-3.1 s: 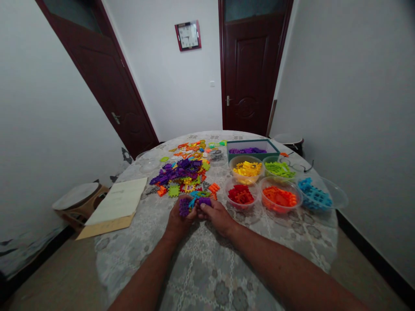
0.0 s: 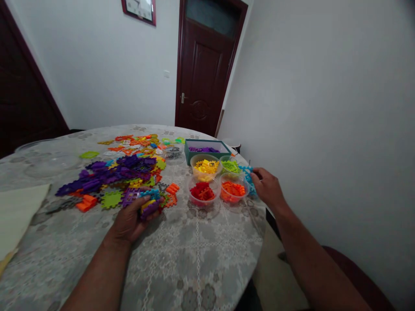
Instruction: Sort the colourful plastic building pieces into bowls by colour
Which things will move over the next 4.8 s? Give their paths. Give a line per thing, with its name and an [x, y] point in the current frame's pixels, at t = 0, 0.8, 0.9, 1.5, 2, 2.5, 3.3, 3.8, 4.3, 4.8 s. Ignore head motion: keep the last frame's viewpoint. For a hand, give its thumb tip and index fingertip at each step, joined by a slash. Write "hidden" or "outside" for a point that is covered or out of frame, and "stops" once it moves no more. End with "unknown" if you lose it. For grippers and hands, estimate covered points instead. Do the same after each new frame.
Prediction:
blue building piece: [153, 194] [154, 198] [159, 199] [162, 200] [203, 182] [258, 181] hidden hidden hidden hidden
purple building piece: hidden hidden hidden hidden [139, 198] [144, 197] [152, 210] [195, 143] hidden hidden
blue building piece: hidden hidden hidden hidden hidden hidden hidden [151, 200] [151, 202] [159, 194]
purple building piece: [150, 209] [150, 214] [156, 213] [155, 219] [151, 218] [156, 216] [156, 234] [148, 216] stops
yellow building piece: [148, 204] [148, 209] [155, 208] [155, 214] [151, 211] [156, 210] [158, 227] [146, 211] [149, 214] [142, 219]
left hand: [152, 199]/[150, 190] [156, 201]/[154, 190] [157, 202]/[157, 191] [159, 201]/[160, 197] [158, 198]/[157, 193] [162, 198]/[160, 193] [171, 214]/[170, 212] [149, 203]/[157, 191] [150, 207]/[159, 187] [154, 207]/[162, 191]
right hand: [252, 174]/[248, 172] [254, 179]/[249, 176] [236, 183]/[230, 180] [168, 199]/[163, 199] [213, 183]/[210, 181] [266, 176]/[265, 177] [160, 202]/[151, 195] [200, 144]/[199, 141] [158, 198]/[151, 196] [166, 189]/[165, 189]

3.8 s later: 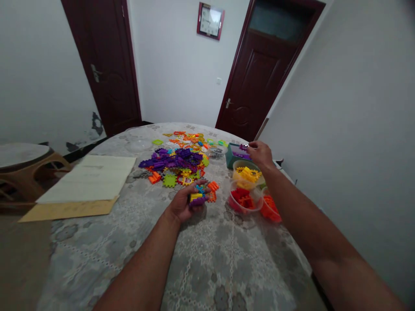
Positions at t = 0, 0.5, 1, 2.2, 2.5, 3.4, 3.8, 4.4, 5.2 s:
blue building piece: [201, 189] [201, 190] [208, 186] [305, 200] hidden hidden hidden hidden hidden
purple building piece: [197, 201] [199, 205] [198, 203] [201, 197] [203, 195] [246, 149] hidden hidden hidden
yellow building piece: [196, 196] [197, 199] [192, 202] hidden hidden [200, 196] [201, 197] [239, 170] hidden
blue building piece: hidden hidden hidden [201, 187] [197, 189] [194, 192] [197, 193] [201, 191] [211, 209]
left hand: [201, 190]/[205, 182] [201, 195]/[207, 180] [203, 196]/[210, 184] [203, 193]/[206, 179] [207, 194]/[206, 179] [196, 181]/[205, 181] [199, 190]/[205, 179] [199, 182]/[209, 182] [211, 196]/[221, 203]
right hand: [249, 149]/[247, 146] [207, 189]/[202, 185] [214, 184]/[213, 183] [301, 205]/[294, 200] [226, 210]/[221, 196] [250, 153]/[248, 148] [205, 204]/[197, 195] [235, 174]/[235, 169] [222, 212]/[218, 205]

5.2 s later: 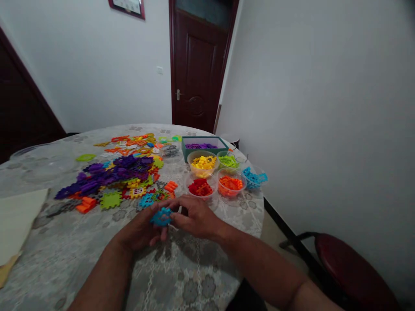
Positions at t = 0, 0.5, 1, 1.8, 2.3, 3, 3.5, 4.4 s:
blue building piece: [161, 217] [266, 167] [248, 175] hidden hidden hidden hidden hidden
left hand: [159, 203]/[176, 204] [126, 191]/[143, 183] [114, 190]/[109, 192] [155, 209]/[137, 193] [163, 219]/[154, 196] [153, 214]/[152, 195] [157, 217]/[148, 194] [157, 214]/[147, 188]
right hand: [174, 215]/[168, 210] [270, 168]/[269, 163] [251, 175]/[248, 171] [159, 191]/[161, 187] [159, 194]/[157, 189] [156, 193]/[157, 185] [154, 193]/[158, 188] [155, 193]/[155, 191]

